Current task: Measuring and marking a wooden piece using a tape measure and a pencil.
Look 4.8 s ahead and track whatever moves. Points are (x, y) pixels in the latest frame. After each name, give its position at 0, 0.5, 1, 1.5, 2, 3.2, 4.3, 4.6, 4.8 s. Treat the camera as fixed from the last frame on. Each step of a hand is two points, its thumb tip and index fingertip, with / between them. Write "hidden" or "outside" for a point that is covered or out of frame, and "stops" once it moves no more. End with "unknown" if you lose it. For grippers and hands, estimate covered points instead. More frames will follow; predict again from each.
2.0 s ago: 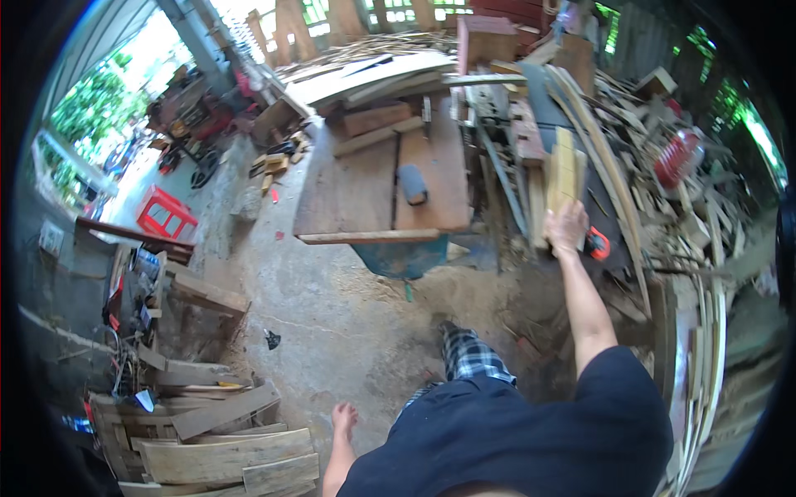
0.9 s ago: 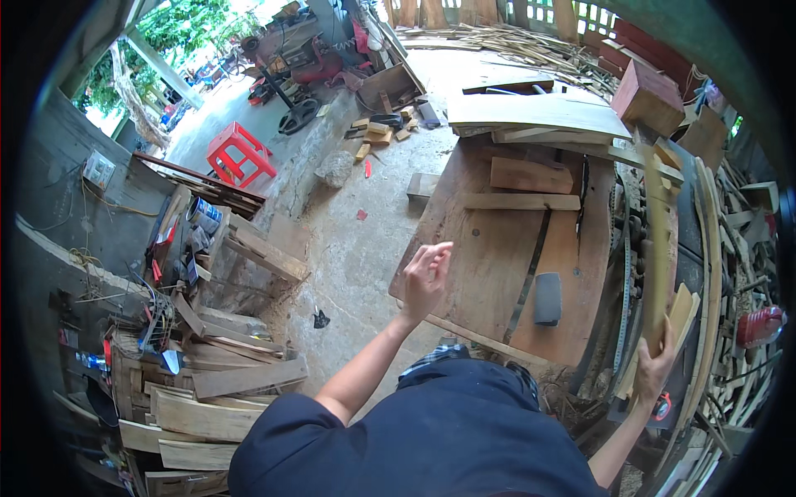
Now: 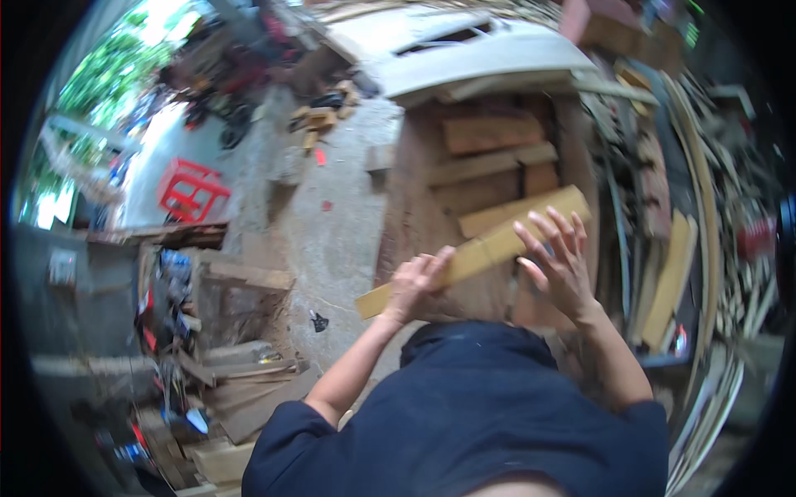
long yellow wooden plank with pencil marks: (476, 255) (455, 277) (505, 288) (514, 273) (510, 277) (497, 280) (476, 274) stops
pale brown wooden strip: (493, 163) (493, 163) (493, 163) (493, 163) (493, 163) (491, 157) (457, 280) stops
grey sandpaper roll: (553, 248) (561, 232) (535, 207) (550, 213) stops
yellow and blue pencil: hidden hidden hidden hidden (694, 286) (565, 172) (539, 296) stops
left hand: (442, 285)/(448, 248) (417, 308)/(408, 271) (461, 303)/(476, 268) (461, 286)/(474, 260) (468, 294)/(481, 263) (482, 296)/(481, 264) (392, 294)/(375, 280) stops
right hand: (527, 264)/(518, 226) (557, 248)/(563, 216) (530, 228)/(527, 190) (686, 285)/(691, 280) (693, 293)/(694, 294) (546, 168)/(556, 150) (517, 293)/(525, 266) stops

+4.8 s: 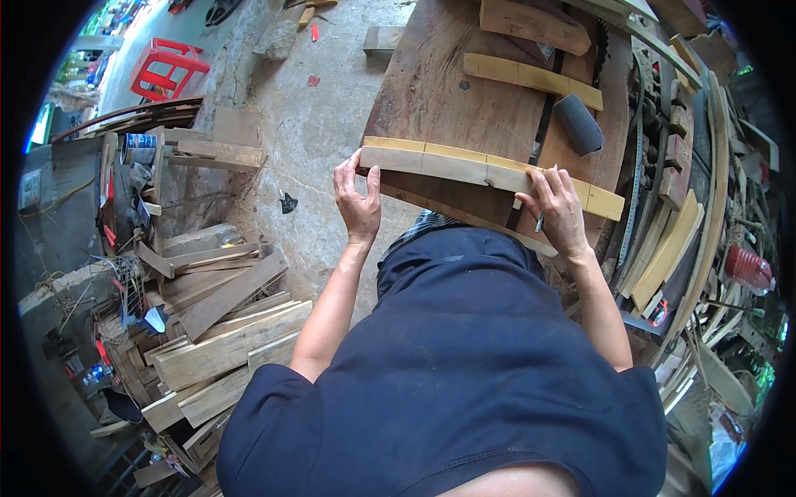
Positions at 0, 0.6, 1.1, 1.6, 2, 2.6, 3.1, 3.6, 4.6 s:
yellow and blue pencil: (542, 211) (545, 216) (544, 217) (559, 167) (470, 143) (458, 151) (457, 149) (521, 137) (529, 165)
left hand: (376, 167)/(360, 150) (374, 163)/(364, 150) (412, 179)/(410, 154) (412, 180)/(414, 156) (412, 179)/(416, 157) unknown
right hand: (520, 197)/(534, 169) (524, 197)/(536, 169) (524, 198)/(534, 169) (568, 148)/(541, 135) (439, 132)/(450, 143) (434, 138)/(447, 148) (432, 138)/(447, 147) (501, 111)/(508, 133) (516, 137)/(516, 153)

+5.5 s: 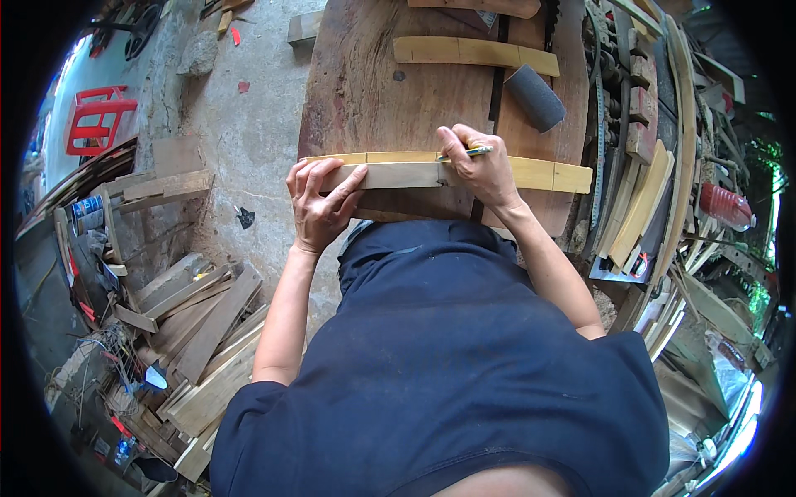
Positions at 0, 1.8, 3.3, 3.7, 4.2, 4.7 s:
pale brown wooden strip: (408, 175) (483, 154) (501, 167) (500, 168) (503, 168) (496, 168)
yellow and blue pencil: (468, 153) (565, 183) (562, 190) (562, 191) (569, 190) (517, 149)
left hand: (359, 191)/(365, 170) (458, 166)/(477, 151) (440, 167)/(458, 150) (445, 169)/(467, 155) (440, 171)/(472, 158) (445, 172)/(477, 159)
right hand: (443, 128)/(457, 150) (560, 154)/(541, 147) (545, 176)/(552, 170) (548, 175)/(553, 170) (557, 171)/(562, 165) (497, 133)/(504, 145)

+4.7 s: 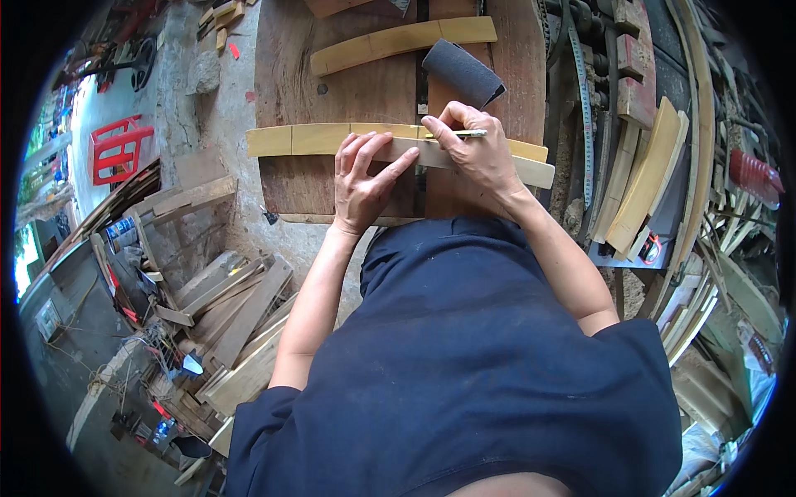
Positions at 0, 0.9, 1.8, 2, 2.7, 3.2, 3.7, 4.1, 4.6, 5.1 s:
long yellow wooden plank with pencil marks: (400, 130) (400, 130) (377, 134) (384, 133) (398, 126) (387, 143) stops
pale brown wooden strip: (443, 157) (445, 154) (304, 173) (288, 160) (306, 155) stops
yellow and blue pencil: (455, 134) (460, 128) (399, 165) (409, 151) (434, 132) (353, 153) (327, 139) (327, 152) (329, 165) (364, 155)
left hand: (391, 169)/(416, 153) (395, 168)/(419, 150) (284, 175)/(295, 158) (279, 155)/(272, 133) (300, 144)/(287, 108) (317, 158)/(285, 113) stops
right hand: (425, 123)/(442, 133) (427, 114)/(439, 116) (376, 185)/(379, 139) (397, 164)/(395, 124) (421, 143)/(414, 109) (338, 147)/(341, 129) (314, 138)/(319, 129) (314, 147)/(320, 139) (317, 156)/(323, 149) (348, 153)/(349, 147)

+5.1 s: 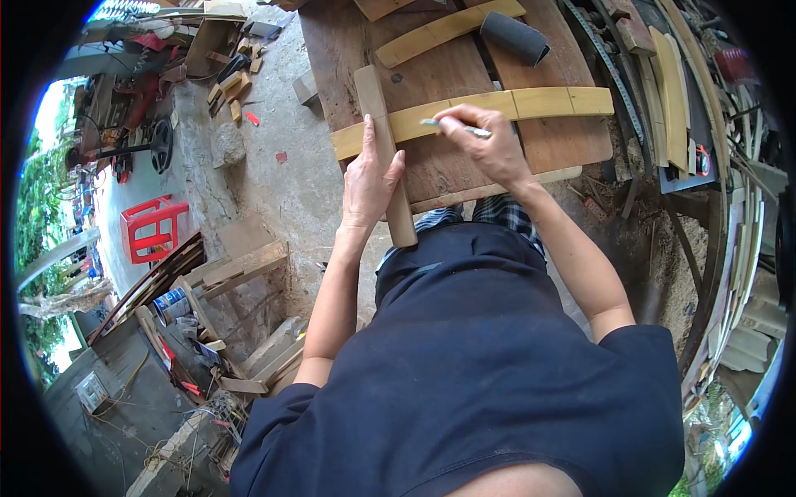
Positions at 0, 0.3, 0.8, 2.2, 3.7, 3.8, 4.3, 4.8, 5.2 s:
pale brown wooden strip: (386, 153) (433, 135) (438, 136) (438, 137) (493, 124) stops
yellow and blue pencil: (456, 128) (505, 106) (481, 114) (480, 113) (534, 104) (534, 104) (534, 105) (535, 120) (537, 122)
left hand: (405, 153)/(365, 114) (445, 141)/(405, 100) (452, 142)/(410, 104) (456, 145)/(412, 103) (506, 134)/(466, 90) (506, 135)/(465, 91) (506, 135)/(467, 90) (507, 135)/(467, 90) (512, 135)/(467, 89)
right hand: (443, 127)/(437, 127) (496, 97)/(489, 95) (471, 109)/(465, 104) (467, 112)/(458, 112) (526, 99)/(517, 95) (526, 99)/(517, 96) (526, 98)/(517, 94) (528, 112)/(519, 110) (529, 114)/(518, 110)

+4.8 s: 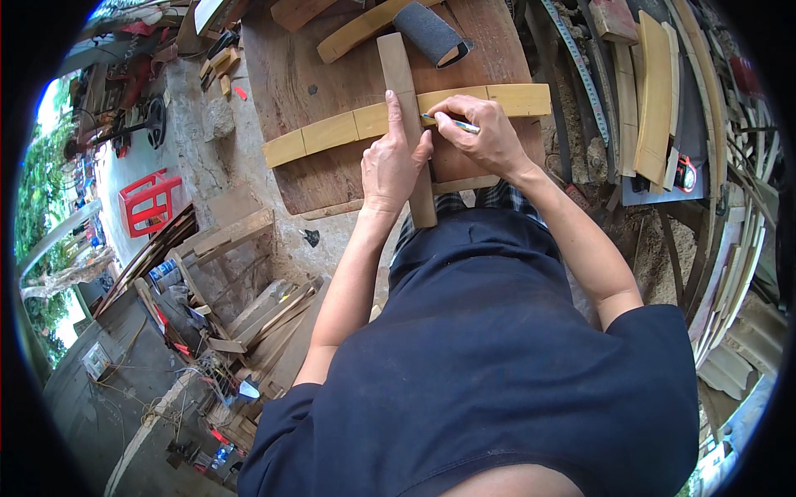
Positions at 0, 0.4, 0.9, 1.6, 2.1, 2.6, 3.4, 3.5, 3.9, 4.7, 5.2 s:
pale brown wooden strip: (410, 127) (411, 126) (414, 125) (405, 126) (438, 124) (436, 130) (412, 143) stops
yellow and blue pencil: (451, 122) (453, 124) (451, 104) (469, 99) (493, 58) (515, 115) (471, 125) (465, 126) (459, 126) stops
left hand: (429, 135)/(384, 92) (434, 135)/(384, 91) (437, 134)/(384, 89) (427, 134)/(380, 89) (453, 135)/(412, 82) (451, 147)/(413, 95) (428, 152)/(390, 108) stops
right hand: (439, 115)/(436, 111) (441, 117)/(435, 111) (438, 103)/(433, 97) (449, 98)/(442, 93) (479, 51)/(466, 43) (507, 104)/(495, 91) (458, 123)/(454, 103) (452, 126)/(447, 110) (445, 126)/(440, 113) stops

